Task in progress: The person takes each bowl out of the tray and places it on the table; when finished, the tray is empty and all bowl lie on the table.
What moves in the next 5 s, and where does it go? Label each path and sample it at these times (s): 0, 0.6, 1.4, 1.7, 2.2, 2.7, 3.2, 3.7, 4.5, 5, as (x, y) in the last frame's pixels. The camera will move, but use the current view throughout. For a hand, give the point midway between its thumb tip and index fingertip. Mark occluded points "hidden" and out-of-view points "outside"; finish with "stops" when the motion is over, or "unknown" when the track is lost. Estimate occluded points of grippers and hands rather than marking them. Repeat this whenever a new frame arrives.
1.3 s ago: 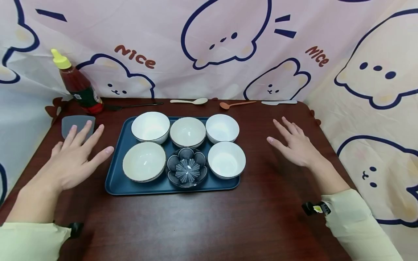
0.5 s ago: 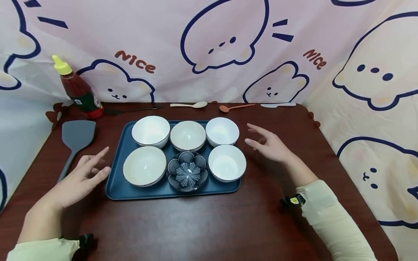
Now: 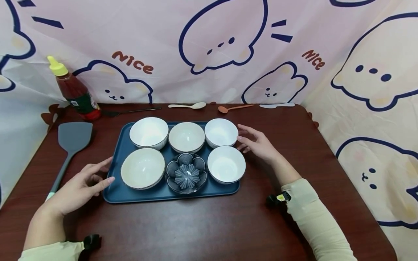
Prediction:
small white patterned bowl: (221, 133) (221, 133) (233, 126) (242, 122) stops
white ribbed bowl: (226, 165) (226, 165) (226, 165) (226, 165) (226, 165) (226, 165) (226, 165) (226, 165) (226, 165) (238, 157)
left hand: (109, 166) (108, 174) stops
right hand: (233, 131) (229, 129) (241, 124) (249, 121) (251, 121) (255, 122) (254, 136) (239, 154) (234, 158) (247, 152)

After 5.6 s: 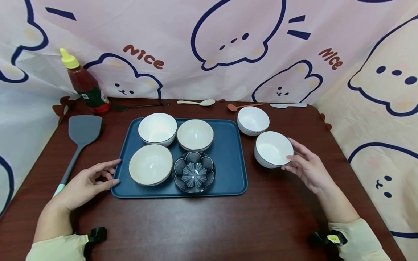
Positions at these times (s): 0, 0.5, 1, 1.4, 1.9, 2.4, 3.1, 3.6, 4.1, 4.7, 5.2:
white ribbed bowl: (273, 149) (288, 137) (289, 126) (286, 124) stops
right hand: (283, 147) (297, 136) (298, 126) (295, 124) (292, 127) (293, 132) (274, 136) (248, 137) (222, 131) (206, 131) (205, 131)

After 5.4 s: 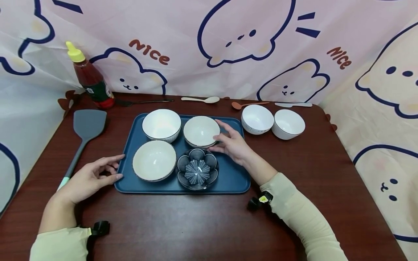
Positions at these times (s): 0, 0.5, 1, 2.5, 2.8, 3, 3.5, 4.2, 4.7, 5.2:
cream bowl with brown rim: (201, 132) (216, 132) (235, 136) (266, 148) (264, 148) stops
right hand: (211, 128) (226, 128) (245, 133) (274, 145) (273, 145) (273, 145) (279, 141) (264, 134) (231, 139) (208, 151)

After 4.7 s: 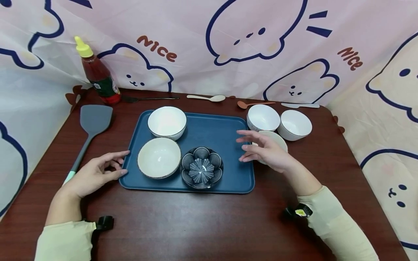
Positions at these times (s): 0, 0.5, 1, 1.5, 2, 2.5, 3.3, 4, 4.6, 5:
dark blue flower-pattern bowl: (202, 168) (202, 168) (201, 169) (209, 166) (232, 157) (263, 147) (312, 143) (311, 155) (305, 155) (302, 155)
right hand: (236, 139) (212, 150) (208, 155) (217, 154) (242, 146) (273, 139) (324, 137) (322, 149) (316, 151) (314, 151)

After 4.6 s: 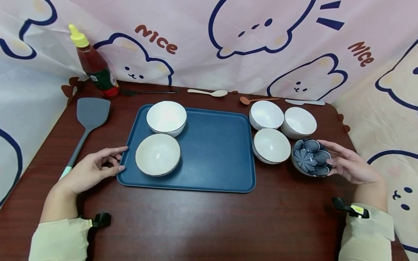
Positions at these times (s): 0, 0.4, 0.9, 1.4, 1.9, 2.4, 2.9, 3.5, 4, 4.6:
right hand: (321, 150) (319, 151) (317, 149) (330, 146) (323, 142) (289, 133) (250, 128) (212, 119) (190, 117) (178, 111)

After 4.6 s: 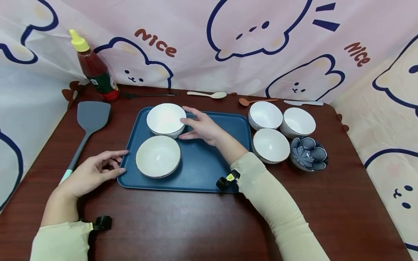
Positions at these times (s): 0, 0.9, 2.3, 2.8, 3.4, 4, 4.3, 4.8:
large white bowl with dark rim: (166, 120) (171, 116) (214, 167) (241, 183) (273, 186) (279, 184) stops
right hand: (178, 113) (183, 114) (224, 155) (250, 168) (280, 171) (286, 172) (289, 173) (289, 175)

